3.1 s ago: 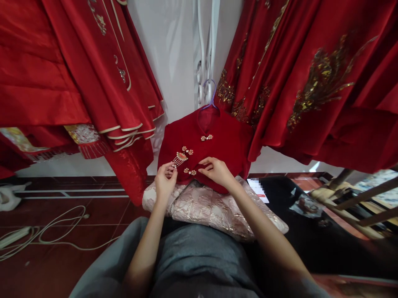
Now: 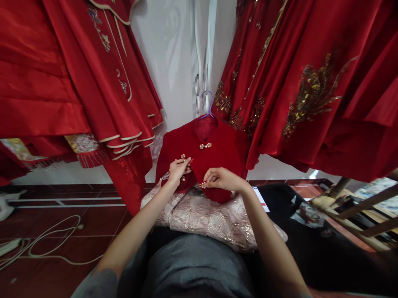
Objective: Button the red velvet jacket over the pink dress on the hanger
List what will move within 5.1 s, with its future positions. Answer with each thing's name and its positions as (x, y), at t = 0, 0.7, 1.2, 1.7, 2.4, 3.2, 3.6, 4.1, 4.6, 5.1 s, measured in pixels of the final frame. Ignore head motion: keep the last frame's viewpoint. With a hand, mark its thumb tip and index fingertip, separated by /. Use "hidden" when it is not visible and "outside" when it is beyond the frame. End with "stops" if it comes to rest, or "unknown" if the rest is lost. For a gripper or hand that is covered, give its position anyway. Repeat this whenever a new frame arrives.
red velvet jacket: (206, 156) (210, 155) (207, 160) (210, 157) (163, 158) (247, 182) stops
pink brocade dress: (206, 215) (206, 215) (206, 215) (206, 215) (206, 215) (206, 198) stops
left hand: (191, 158)/(188, 160) (210, 148)/(208, 147) (208, 147)/(210, 146) (183, 136)/(188, 122) (164, 145)/(162, 145) (180, 133)/(179, 136) (166, 155)/(163, 160) (209, 154)/(209, 155) (212, 160)/(212, 160) (210, 162)/(209, 163)
right hand: (206, 186)/(206, 182) (230, 185)/(227, 182) (224, 178)/(222, 175) (209, 136)/(219, 135) (237, 123)/(243, 139) (245, 166)/(246, 159) (243, 182)/(243, 181) (262, 161)/(257, 153) (255, 146)/(261, 130) (264, 140)/(262, 129)

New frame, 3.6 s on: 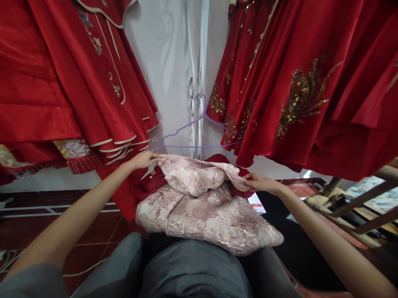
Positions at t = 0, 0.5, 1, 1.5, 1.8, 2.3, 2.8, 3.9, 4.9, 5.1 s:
left hand: (161, 159)/(158, 164) (204, 157)/(204, 158) (208, 163)/(207, 163) (205, 165)/(205, 165) (212, 162)/(211, 164) (170, 142)/(169, 144) (161, 145)/(159, 148) (157, 138)/(158, 139) (163, 130)/(163, 131) (174, 132)/(174, 134)
right hand: (238, 184)/(239, 183) (256, 163)/(251, 155) (249, 148)/(255, 132) (258, 142)/(256, 132) (235, 135)/(233, 126) (237, 131)/(240, 136) (237, 129)/(242, 137) (236, 130)/(243, 138) (238, 131)/(240, 139) (235, 136)/(235, 135)

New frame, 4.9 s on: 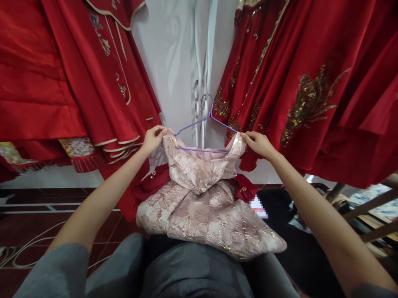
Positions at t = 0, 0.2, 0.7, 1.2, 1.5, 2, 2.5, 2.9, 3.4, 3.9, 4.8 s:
red velvet jacket: (244, 187) (244, 187) (155, 179) (158, 165) (194, 139) (194, 140) (205, 139) (205, 140) (206, 155) (207, 158) (208, 159)
pink brocade dress: (204, 201) (204, 201) (206, 202) (206, 203) (205, 218) stops
left hand: (167, 131)/(168, 132) (179, 133)/(178, 136) (162, 154)/(163, 153) (172, 135)/(171, 137) (184, 111)/(184, 115) (180, 125)/(179, 128) (161, 128)/(164, 127) (157, 135)/(155, 132) (200, 146)/(196, 146) (197, 159)/(200, 152) (207, 155)/(204, 154)
right hand: (242, 134)/(244, 142) (239, 138)/(239, 138) (233, 137)/(235, 139) (238, 128)/(243, 139) (231, 128)/(230, 141) (219, 131)/(217, 143) (244, 132)/(241, 124) (257, 135)/(256, 130) (210, 155)/(212, 151) (211, 161)/(213, 149) (211, 153)/(209, 149)

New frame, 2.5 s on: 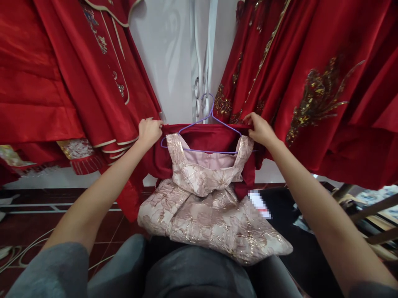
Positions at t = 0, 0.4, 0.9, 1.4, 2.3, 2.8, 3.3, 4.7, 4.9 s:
red velvet jacket: (206, 139) (207, 140) (208, 156) (208, 158) stops
left hand: (160, 128)/(164, 127) (157, 136)/(155, 132) (201, 147)/(197, 147) (198, 160)/(201, 153) (208, 157)/(206, 155) (207, 156)/(206, 154) (208, 155)/(208, 155) (186, 170)/(183, 164) (186, 165)/(184, 163)
right hand: (247, 131)/(243, 123) (261, 135)/(260, 129) (211, 156)/(214, 152) (213, 162)/(215, 150) (212, 154)/(210, 150) (211, 155)/(211, 147) (209, 155)/(212, 149) (200, 175)/(195, 169) (196, 169)/(192, 165)

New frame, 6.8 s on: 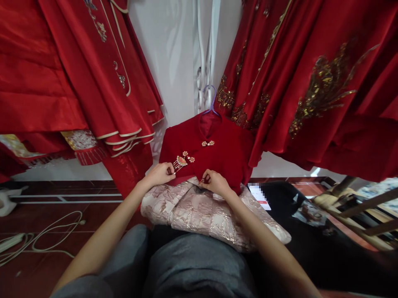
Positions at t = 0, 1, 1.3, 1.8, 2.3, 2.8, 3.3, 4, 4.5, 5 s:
left hand: (174, 176)/(173, 175) (176, 175)/(179, 170) (180, 178)/(182, 174) (185, 182)/(188, 178) (189, 180)/(189, 179) (181, 172)/(181, 168) (190, 181)/(188, 178) (189, 161)/(189, 162) (190, 156)/(190, 157) (203, 147)/(204, 147)
right hand: (201, 185)/(205, 180) (215, 180)/(214, 172) (212, 182)/(212, 174) (191, 178)/(190, 176) (192, 179)/(190, 178) (207, 164)/(207, 164) (195, 182)/(196, 179) (202, 187)/(204, 181) (203, 186)/(206, 180) (214, 191)/(215, 184)

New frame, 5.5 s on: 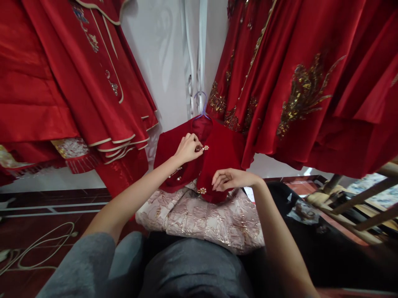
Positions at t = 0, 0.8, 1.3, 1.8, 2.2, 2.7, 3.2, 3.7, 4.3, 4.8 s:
red velvet jacket: (203, 157) (203, 159) (210, 147) (200, 138) (157, 170) stops
pink brocade dress: (202, 217) (202, 217) (202, 217) (202, 217) (201, 198) (201, 199) (201, 199) (202, 204) stops
left hand: (203, 150)/(202, 149) (204, 147)/(206, 146) (167, 136)/(170, 125) (166, 135)/(165, 136) (171, 135)/(172, 132) (174, 134)/(175, 130) (160, 144)/(157, 148) (201, 150)/(200, 151) (198, 161)/(197, 163) (199, 164)/(199, 166)
right hand: (220, 191)/(215, 185) (207, 157)/(206, 155) (215, 130)/(229, 131) (229, 124)/(237, 136) unknown

